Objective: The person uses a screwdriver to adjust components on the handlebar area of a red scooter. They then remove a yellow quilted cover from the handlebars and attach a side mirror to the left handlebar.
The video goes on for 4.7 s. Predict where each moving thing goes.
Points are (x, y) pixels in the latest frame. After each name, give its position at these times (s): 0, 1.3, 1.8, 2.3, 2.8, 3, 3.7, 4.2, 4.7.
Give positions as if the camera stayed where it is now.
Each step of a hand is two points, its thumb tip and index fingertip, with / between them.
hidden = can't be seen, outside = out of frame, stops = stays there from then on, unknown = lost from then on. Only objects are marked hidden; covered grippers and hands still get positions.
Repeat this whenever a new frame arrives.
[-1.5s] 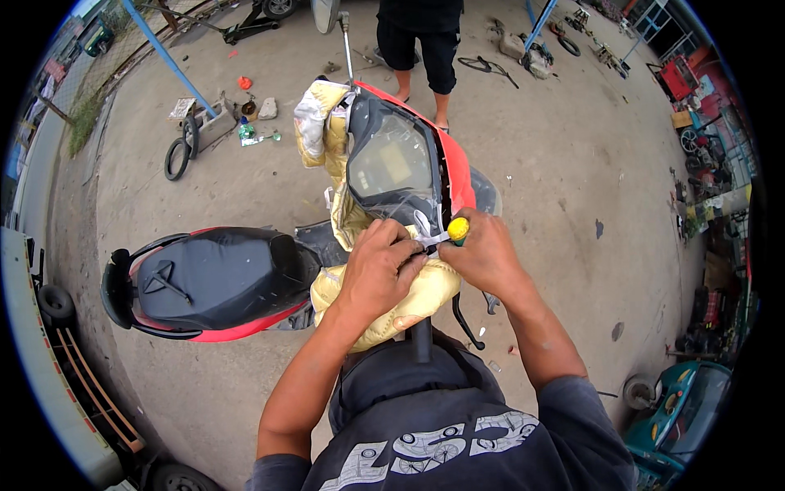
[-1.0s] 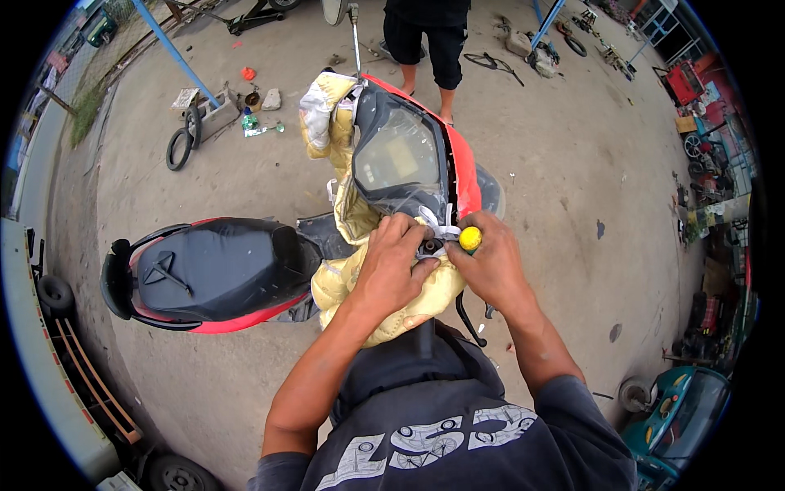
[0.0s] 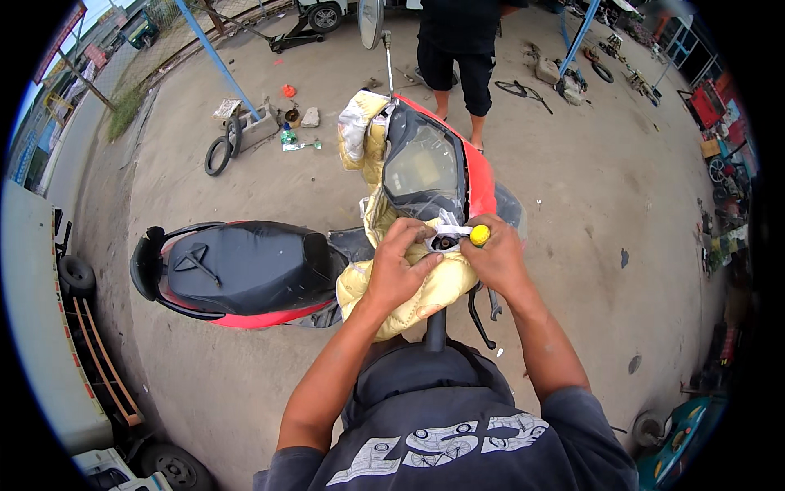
black side mirror: (196, 261) (198, 260) (196, 245) (267, 166) (274, 197) (237, 242) (193, 262) (246, 224) (401, 183)
yellow-handled screwdriver and wrench: (480, 236) (519, 251) (510, 246) (481, 239) (467, 236) (472, 235) (504, 234) (498, 238) (474, 234)
left hand: (442, 259)/(435, 235) (220, 271)/(214, 278) (214, 255)/(218, 257) (318, 208)/(313, 199) (337, 237)/(324, 223) (320, 277)/(307, 251) (274, 283)/(262, 264) (330, 264)/(315, 245) (427, 233)/(422, 220)
right hand: (466, 241)/(472, 231) (496, 258)/(499, 251) (488, 253)/(489, 247) (466, 245)/(469, 233) (456, 242)/(458, 231) (460, 243)/(463, 230) (480, 242)/(480, 236) (475, 244)/(477, 237) (459, 242)/(464, 229)

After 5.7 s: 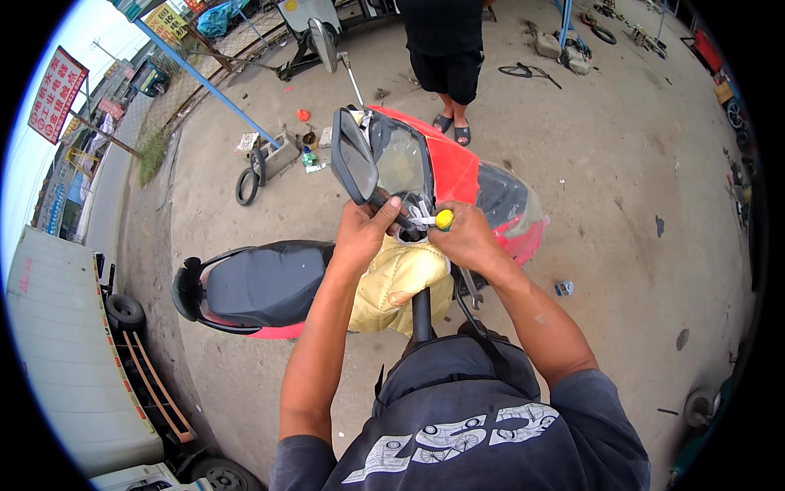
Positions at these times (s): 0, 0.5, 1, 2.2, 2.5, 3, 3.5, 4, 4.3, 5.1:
black side mirror: (356, 160) (375, 144) (397, 133) (429, 213) (380, 233) (342, 205) (340, 188) (370, 144) (383, 139) (435, 150)
left hand: (399, 201)/(393, 202) (406, 197)/(399, 196) (408, 195)/(402, 180) (432, 231)/(431, 216) (427, 231)/(420, 223) (402, 230)/(396, 215) (382, 214)/(384, 204) (406, 182)/(403, 194) (409, 194)/(401, 191) (425, 202)/(424, 194)

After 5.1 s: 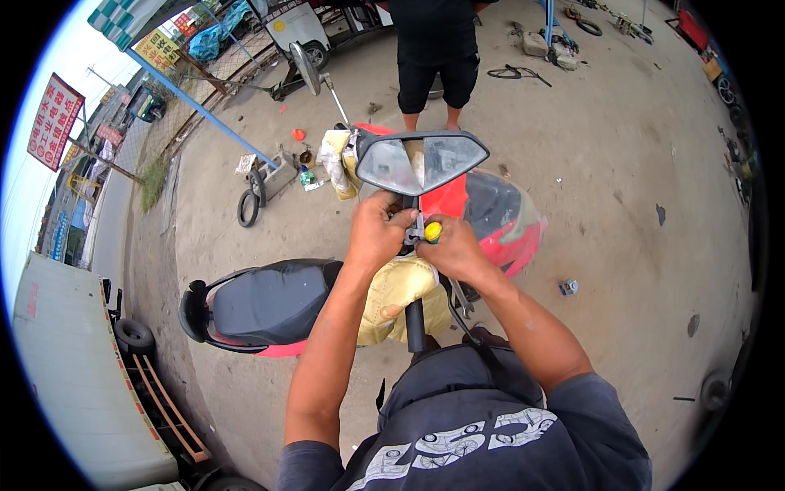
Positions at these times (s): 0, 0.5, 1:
black side mirror: (420, 163) (413, 232) (346, 241)
left hand: (413, 215)/(412, 207) (441, 246)/(432, 231) (396, 245)/(393, 235)

